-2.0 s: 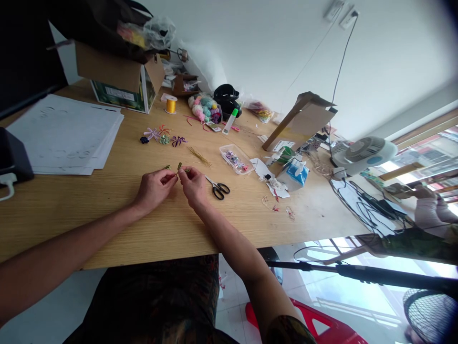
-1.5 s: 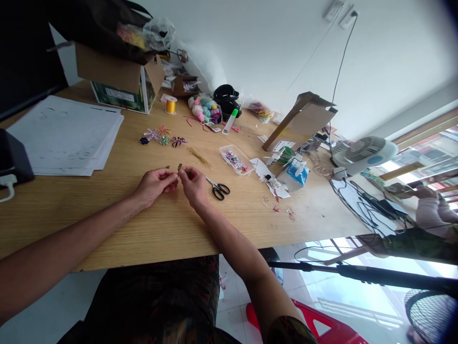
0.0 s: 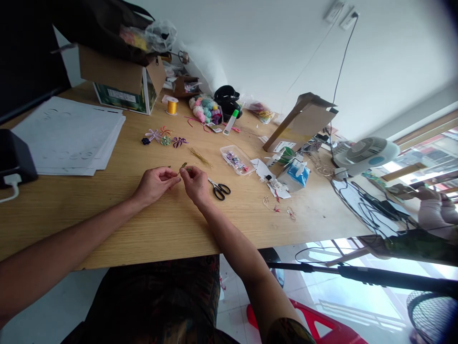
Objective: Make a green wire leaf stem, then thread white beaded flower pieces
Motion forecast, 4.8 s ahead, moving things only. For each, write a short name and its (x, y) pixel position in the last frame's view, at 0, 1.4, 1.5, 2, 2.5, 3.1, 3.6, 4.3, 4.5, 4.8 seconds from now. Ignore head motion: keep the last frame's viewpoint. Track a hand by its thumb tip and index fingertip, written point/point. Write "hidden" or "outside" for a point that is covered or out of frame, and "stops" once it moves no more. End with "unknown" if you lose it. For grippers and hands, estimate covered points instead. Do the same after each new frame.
left hand: (182, 179)/(177, 178) (161, 169)/(164, 168) (162, 168)/(164, 166) (178, 174)/(173, 172) (179, 176)/(177, 175) (180, 177)/(174, 174) (182, 179)/(176, 175) stops

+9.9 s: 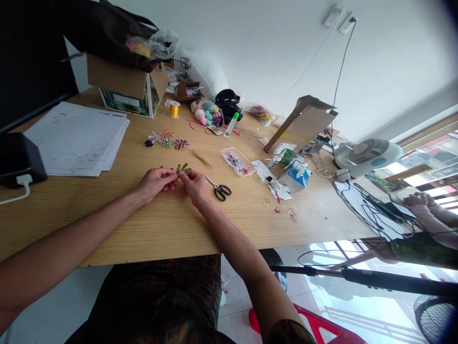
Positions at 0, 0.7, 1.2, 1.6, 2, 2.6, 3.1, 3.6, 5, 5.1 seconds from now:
green wire leaf stem: (182, 169) (155, 148) (153, 146) (156, 148) (171, 159) (173, 160) (174, 161) (181, 164) stops
left hand: (182, 176)/(179, 179) (160, 156)/(157, 161) (154, 155)/(151, 158) (158, 157)/(156, 160) (171, 165)/(169, 168) (174, 167)/(171, 170) (176, 170)/(173, 173) (177, 170)/(176, 175) stops
right hand: (179, 170)/(180, 177) (183, 170)/(181, 169) (170, 170)/(169, 170) (177, 171)/(173, 173) (182, 170)/(174, 172) (172, 169)/(173, 173) (172, 168)/(173, 174) (175, 165)/(179, 175) stops

